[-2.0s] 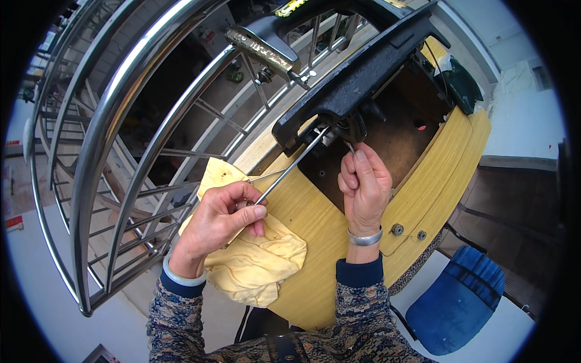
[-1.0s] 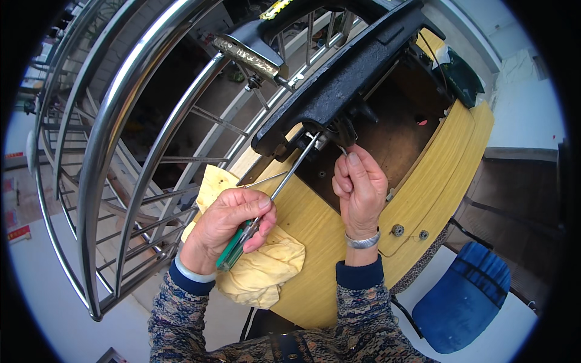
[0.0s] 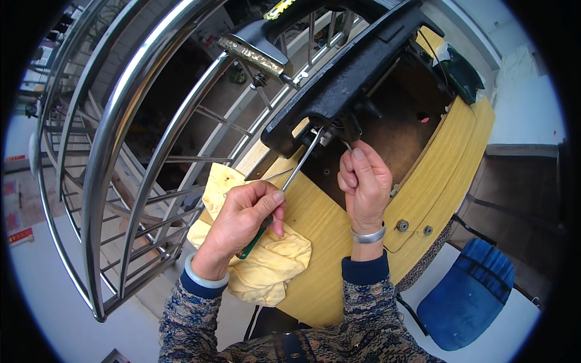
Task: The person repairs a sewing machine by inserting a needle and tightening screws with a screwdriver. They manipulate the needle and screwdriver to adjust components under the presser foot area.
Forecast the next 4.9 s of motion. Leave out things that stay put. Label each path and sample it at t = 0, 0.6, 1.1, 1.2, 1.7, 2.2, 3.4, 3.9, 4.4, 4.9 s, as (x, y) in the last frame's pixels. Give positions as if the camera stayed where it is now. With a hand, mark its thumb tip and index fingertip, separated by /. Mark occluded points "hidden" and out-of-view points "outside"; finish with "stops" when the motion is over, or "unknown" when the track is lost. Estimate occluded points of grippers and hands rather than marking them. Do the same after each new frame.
green-handled screwdriver: (282, 191) (287, 197) (283, 193) (282, 196) (289, 191) (287, 201) (274, 185) (266, 182) (261, 190) (259, 194)
small thin metal tool: (348, 146) (350, 146) (348, 146) (348, 146) (350, 146) (351, 147) (345, 147) (332, 146) stops
left hand: (282, 192)/(282, 208) (290, 197)/(293, 207) (289, 193)/(289, 213) (284, 191)/(289, 216) (293, 192)/(298, 203) (288, 211)/(295, 206) (271, 196)/(278, 194) (263, 199)/(269, 197) (262, 203)/(267, 205) (261, 204)/(267, 205)
right hand: (358, 152)/(347, 137) (359, 151)/(348, 137) (358, 151)/(347, 138) (359, 151)/(348, 138) (361, 150)/(350, 139) (361, 152)/(350, 137) (354, 153)/(342, 139) (340, 157)/(328, 145) stops

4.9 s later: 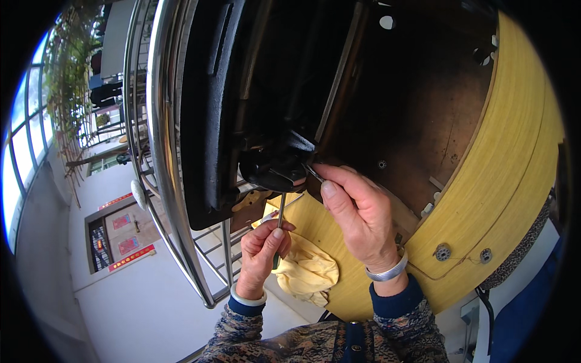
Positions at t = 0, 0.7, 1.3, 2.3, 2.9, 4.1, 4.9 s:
green-handled screwdriver: (281, 221) (277, 222) (280, 222) (279, 224) (280, 219) (310, 209) (284, 208)
small thin metal tool: (314, 173) (313, 174) (314, 173) (337, 161) (344, 160) stops
left hand: (280, 230)/(293, 228) (276, 227)/(290, 231) (279, 226)/(293, 231) (280, 228)/(283, 228) (279, 217)/(286, 229) (305, 245)/(287, 233) (267, 239)/(269, 231)
right hand: (327, 186)/(320, 170) (326, 189)/(317, 172) (327, 187)/(318, 172) (345, 167)/(333, 148) (351, 166)/(341, 146) (351, 169)/(341, 152) (350, 170)/(341, 151)

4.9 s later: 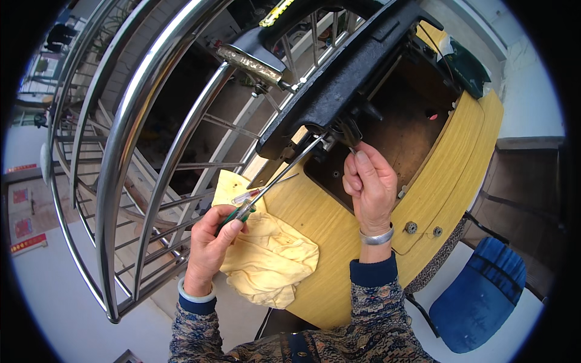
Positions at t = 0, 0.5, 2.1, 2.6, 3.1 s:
left hand: (241, 223)/(239, 215) (239, 217)/(233, 204) (223, 202)/(232, 202) (231, 207)/(238, 206) (245, 216)/(237, 208)

